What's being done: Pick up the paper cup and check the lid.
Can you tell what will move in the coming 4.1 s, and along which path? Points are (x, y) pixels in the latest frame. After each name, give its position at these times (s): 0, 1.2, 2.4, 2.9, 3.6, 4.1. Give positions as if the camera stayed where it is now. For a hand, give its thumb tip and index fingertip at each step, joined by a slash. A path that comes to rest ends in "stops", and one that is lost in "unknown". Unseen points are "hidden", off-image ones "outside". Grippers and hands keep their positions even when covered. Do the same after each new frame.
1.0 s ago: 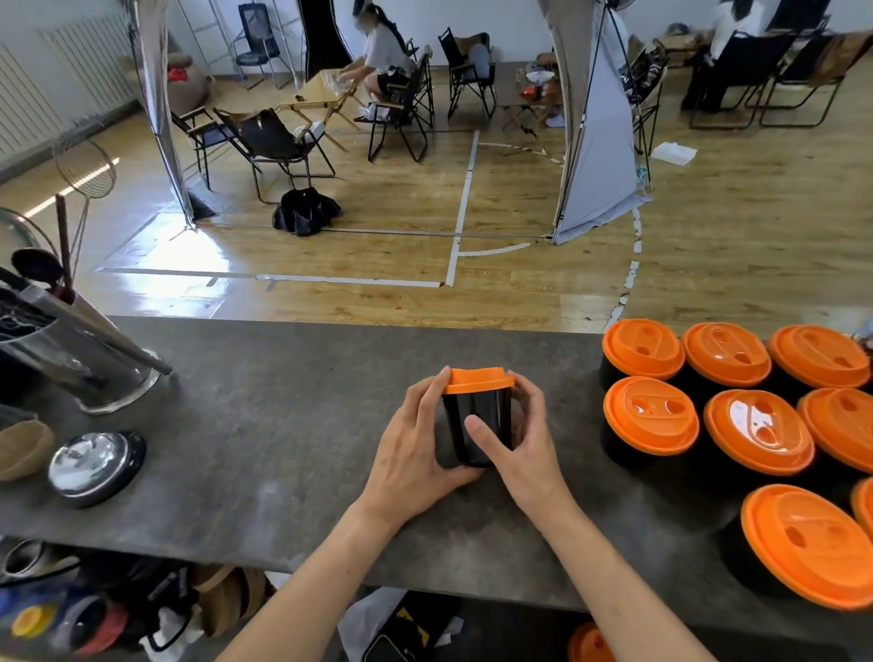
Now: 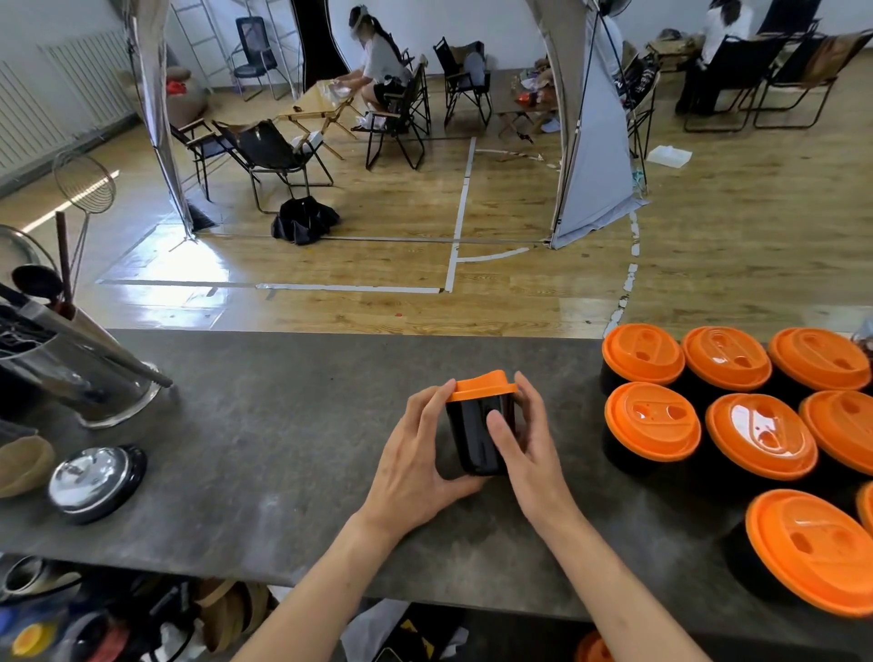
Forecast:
black paper cup with orange lid: (483, 422) (479, 420) (483, 418) (480, 419) (465, 364) (528, 450)
left hand: (490, 471)/(451, 377) (485, 465)/(446, 379) (484, 470)/(446, 370) (485, 475)/(447, 375) (402, 395)/(440, 362) (499, 431)/(491, 414)
right hand: (487, 414)/(504, 376) (481, 421)/(503, 377) (466, 430)/(501, 380) (467, 438)/(497, 401) (430, 398)/(475, 286) (499, 505)/(559, 441)

